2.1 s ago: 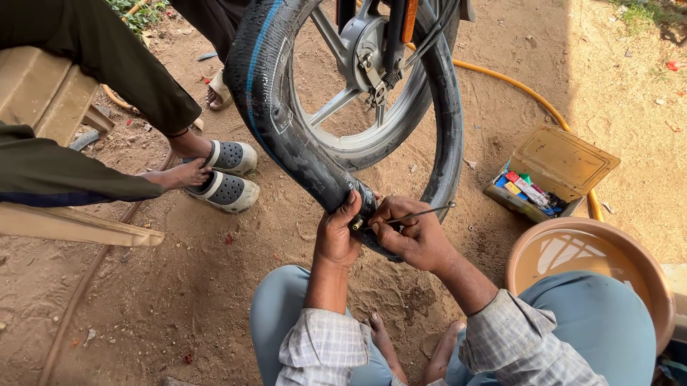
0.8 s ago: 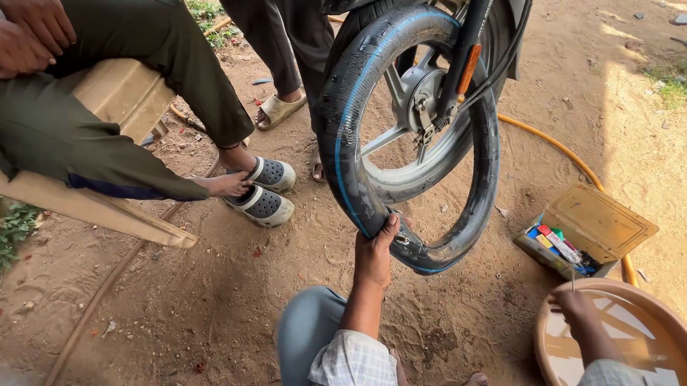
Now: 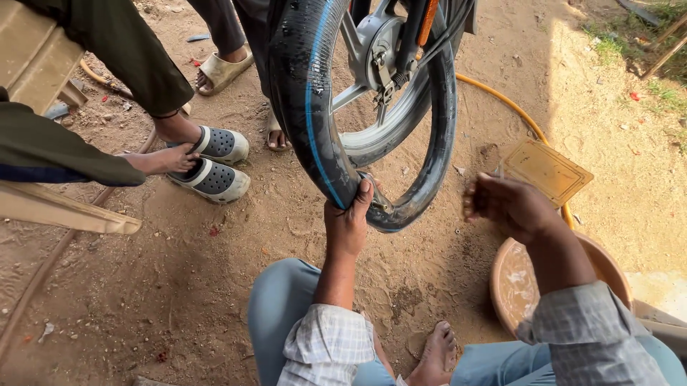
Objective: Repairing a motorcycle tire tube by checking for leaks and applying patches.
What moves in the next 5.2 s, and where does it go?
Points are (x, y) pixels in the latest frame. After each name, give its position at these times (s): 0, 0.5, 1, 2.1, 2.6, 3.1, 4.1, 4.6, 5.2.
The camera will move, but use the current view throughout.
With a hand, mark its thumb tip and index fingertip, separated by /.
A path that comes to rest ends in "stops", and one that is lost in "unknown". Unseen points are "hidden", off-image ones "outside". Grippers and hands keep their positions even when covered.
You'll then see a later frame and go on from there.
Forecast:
thin metal rod with hooked end: (499, 172) (388, 141) (463, 176) (441, 207) (440, 208) (437, 205) (437, 197) (436, 203) (457, 196)
left hand: (366, 182)/(373, 180) (361, 183)/(373, 183) (357, 182)/(371, 177) (370, 188)/(380, 179) (372, 190)/(380, 182) (373, 190)/(383, 188) (379, 194)/(383, 202) (370, 192)/(375, 187) (360, 189)/(364, 186)
right hand: (484, 177)/(471, 193) (383, 159)/(374, 176) (440, 160)/(415, 181) (404, 211)/(400, 211) (404, 213)/(399, 213) (405, 211)/(398, 210) (393, 208)/(385, 207) (385, 204)/(385, 218) (408, 197)/(398, 205)

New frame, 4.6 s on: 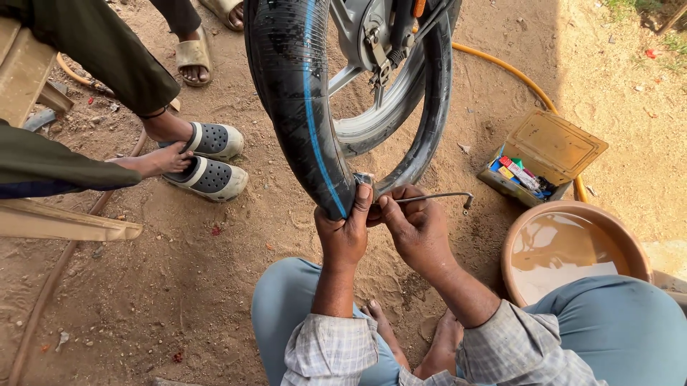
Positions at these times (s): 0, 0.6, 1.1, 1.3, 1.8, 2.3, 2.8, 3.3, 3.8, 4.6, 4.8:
black inner tube with blue stripe: (313, 148) (304, 145) (297, 153) (289, 153) (282, 150) (273, 154) (279, 156) (277, 163) (275, 166) (327, 146) (328, 146)
thin metal rod with hooked end: (435, 196) (457, 188) (423, 182) (428, 188) (439, 188) (541, 233) (474, 200) (346, 138) (425, 125) (419, 197) (419, 206)
left hand: (365, 189)/(370, 183) (354, 187)/(358, 183) (348, 192)/(352, 181) (343, 192)/(348, 180) (330, 182)/(337, 180) (322, 181)/(322, 177) (331, 181)/(331, 175) (332, 184)/(333, 178) (332, 183)/(337, 178) (369, 184)/(367, 170) (368, 183)/(370, 172)
right hand: (382, 201)/(382, 214) (405, 191)/(395, 200) (376, 201)/(373, 208) (380, 201)/(375, 206) (393, 195)/(384, 194) (531, 238)/(522, 242) (521, 200)/(512, 207) (354, 152)/(350, 173) (402, 147)/(381, 160) (397, 209)/(394, 194) (399, 207)/(396, 196)

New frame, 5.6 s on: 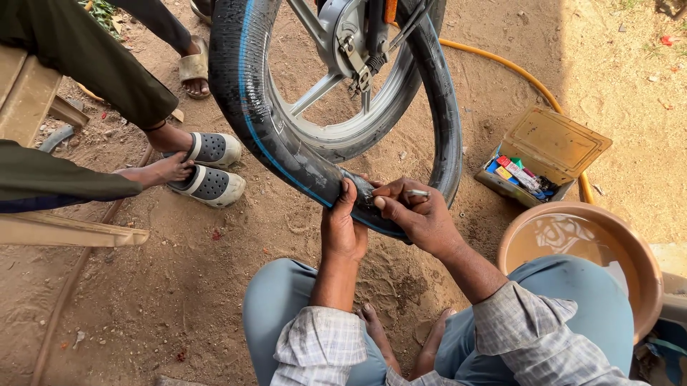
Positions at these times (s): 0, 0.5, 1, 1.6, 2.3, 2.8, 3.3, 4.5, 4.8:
black inner tube with blue stripe: (277, 150) (251, 157) (245, 159) (258, 155) (251, 144) stops
thin metal rod with hooked end: (413, 193) (556, 189) (584, 209) (613, 230) (419, 180) (449, 176) (472, 174) (548, 173) hidden
left hand: (344, 183)/(358, 174) (321, 182)/(317, 179) (307, 191)/(291, 189) (303, 207)/(292, 196) (374, 191)/(398, 200) (391, 212)/(394, 202) (378, 262)/(371, 231) (358, 256)/(343, 228) (355, 259)/(337, 235)
right hand: (381, 200)/(377, 196) (559, 158)/(544, 166) (586, 271)/(583, 273) (602, 244)/(607, 241) (423, 198)/(410, 199) (428, 199)/(416, 201) (463, 184)/(450, 185) (553, 186)/(556, 181) (541, 149)/(549, 142)

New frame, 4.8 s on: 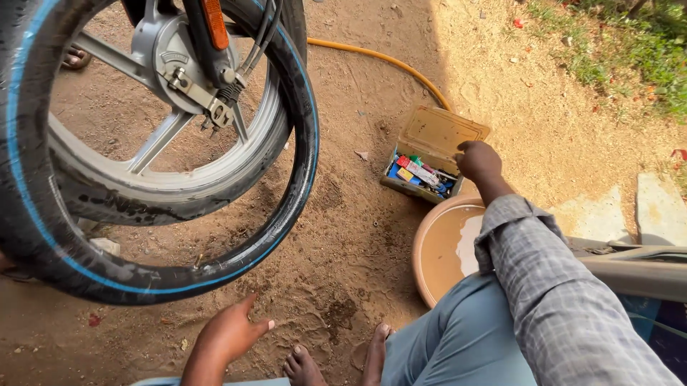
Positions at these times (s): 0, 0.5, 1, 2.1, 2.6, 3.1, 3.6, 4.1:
black inner tube with blue stripe: (38, 220) (38, 220) (38, 220) (38, 220) (38, 220) (38, 220) (38, 220) (155, 257)
tin toolbox with hinged lid: (432, 159) (432, 160) (428, 187) stops
round brown plastic basin: (456, 249) (456, 249) (488, 249) (493, 271) (496, 284) (505, 311) (548, 361) (548, 361)
left hand: (272, 323)/(250, 293) (267, 328)/(241, 304) (276, 325)/(252, 296) (253, 335)/(229, 310) (252, 328)/(230, 302) (223, 311)/(178, 302) (214, 283)/(142, 271) (235, 309)/(220, 290)
right hand: (454, 157)/(460, 148) (513, 140)/(494, 148) (533, 238)/(554, 236) (491, 323)/(490, 315) (503, 338)/(501, 331) (553, 340)/(569, 347) (551, 277)/(571, 251) (309, 306)/(304, 261)

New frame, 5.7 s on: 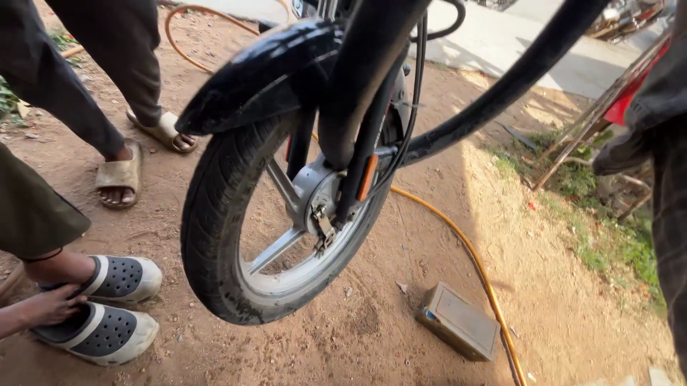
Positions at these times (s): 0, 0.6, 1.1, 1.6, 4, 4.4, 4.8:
black inner tube with blue stripe: hidden hidden hidden hidden (236, 334) (243, 340) (245, 356)

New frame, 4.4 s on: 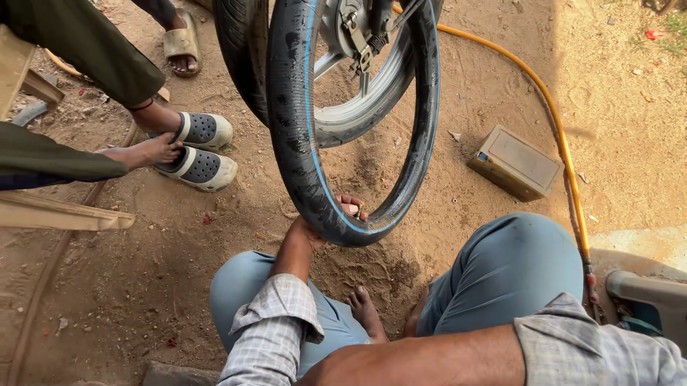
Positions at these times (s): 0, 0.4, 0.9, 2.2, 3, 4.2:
black inner tube with blue stripe: (298, 161) (302, 172) (284, 167) (287, 158) (287, 147) (299, 154)
small metal valve key: hidden (371, 195) (360, 203) (360, 201) (367, 199) (371, 201)
right hand: outside (371, 192)/(361, 177) (367, 184)/(363, 185) (365, 196)/(358, 181) (365, 190)/(361, 183) (373, 179)/(368, 184)

